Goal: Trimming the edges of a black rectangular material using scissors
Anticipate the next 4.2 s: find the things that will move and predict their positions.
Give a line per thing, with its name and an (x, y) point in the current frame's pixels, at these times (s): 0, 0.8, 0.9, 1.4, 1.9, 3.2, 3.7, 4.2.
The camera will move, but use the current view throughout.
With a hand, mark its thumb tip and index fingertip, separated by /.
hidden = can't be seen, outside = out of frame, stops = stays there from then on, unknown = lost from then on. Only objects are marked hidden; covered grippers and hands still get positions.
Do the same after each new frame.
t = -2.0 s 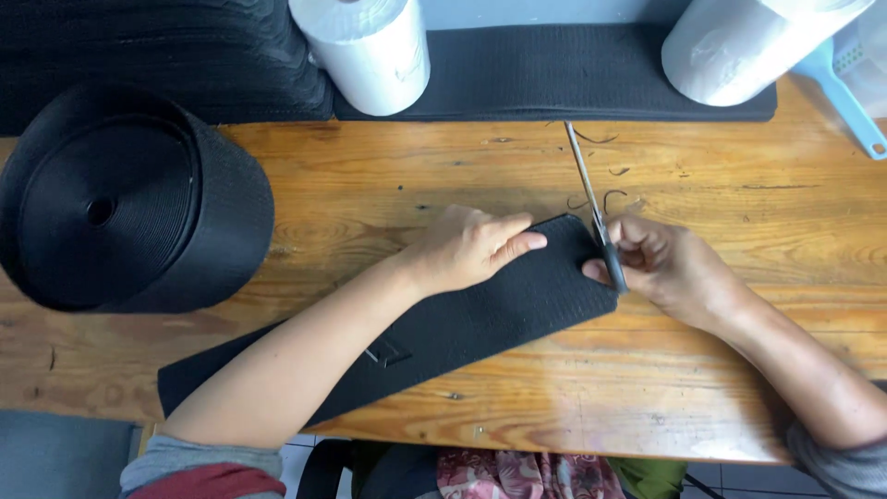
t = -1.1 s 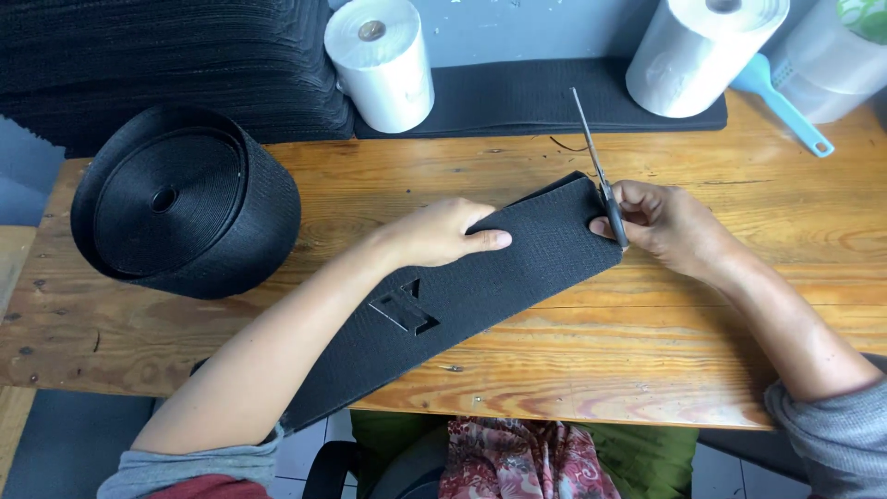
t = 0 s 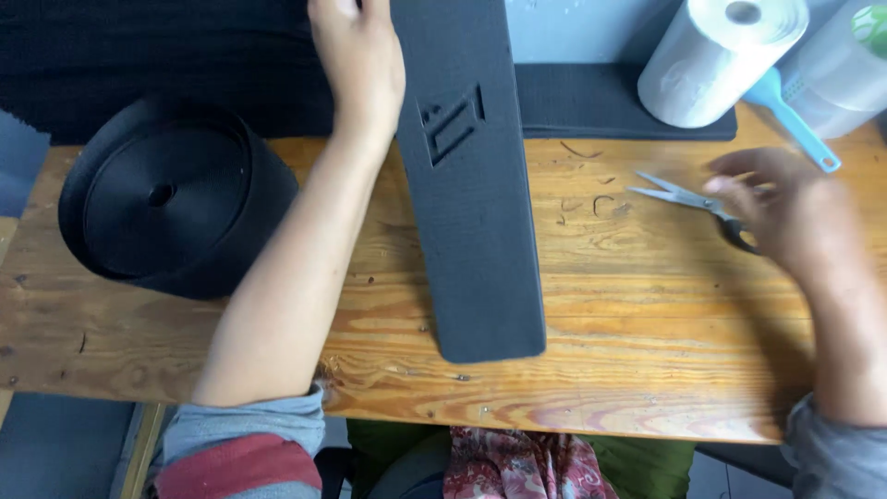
black rectangular strap with logo: (455, 128) (555, 165) (566, 179) (576, 187) (583, 216) (560, 182) (558, 180) (548, 189)
left hand: outside/(356, 13) (408, 126)/(385, 172) (395, 153)/(375, 176) (391, 185)/(386, 185) (392, 181)/(393, 180) (382, 180)/(376, 187) (374, 175)/(372, 183) (348, 154)/(349, 152)
right hand: (712, 187)/(716, 172) (681, 214)/(715, 203) (693, 210)/(708, 192) (709, 209)/(700, 205) (715, 227)/(711, 212) unknown

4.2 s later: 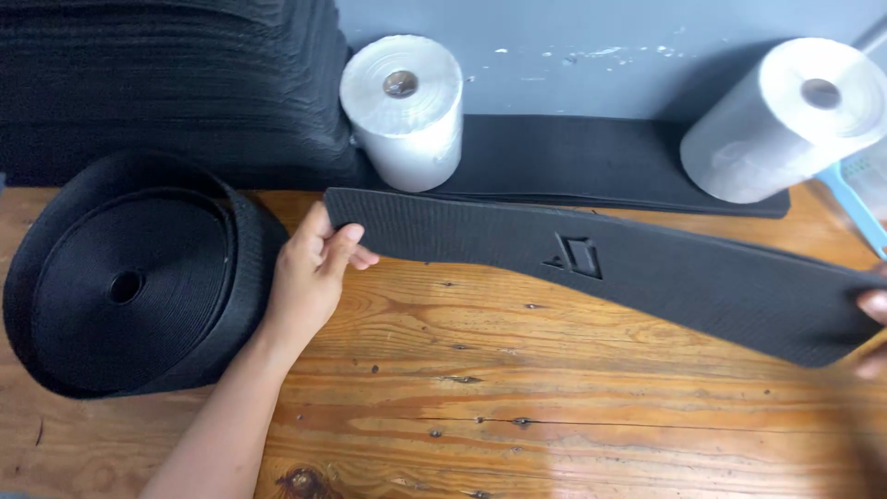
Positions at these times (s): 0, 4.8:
black rectangular strap with logo: (577, 256) (609, 264)
left hand: (355, 228)/(356, 223) (391, 262)/(388, 264)

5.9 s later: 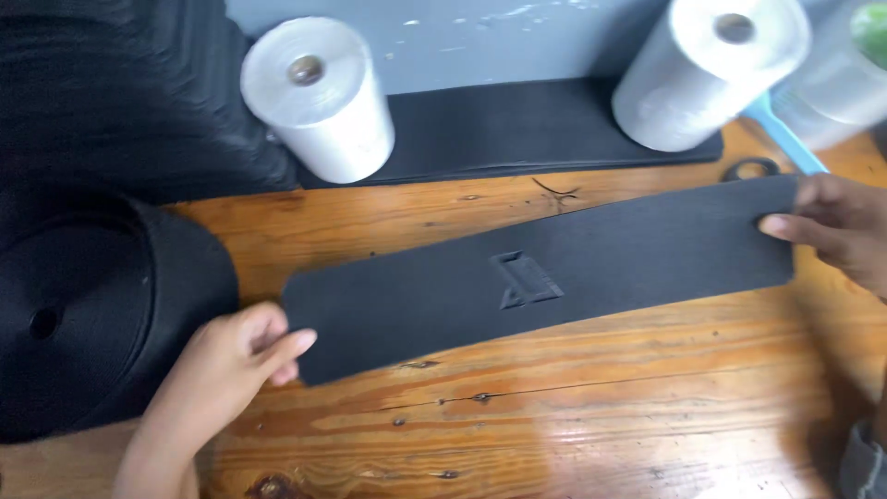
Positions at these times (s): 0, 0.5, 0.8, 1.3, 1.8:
black rectangular strap with logo: (529, 277) (491, 297) (482, 300) (430, 374) (383, 389)
left hand: (309, 338)/(276, 364) (267, 356)/(254, 373) (245, 379)/(226, 381) (524, 297)/(516, 245) (515, 279)/(485, 290)
right hand: (769, 223)/(801, 228) (711, 241)/(731, 244) (706, 244)/(731, 248) (611, 296)/(615, 293) (540, 298)/(552, 300)

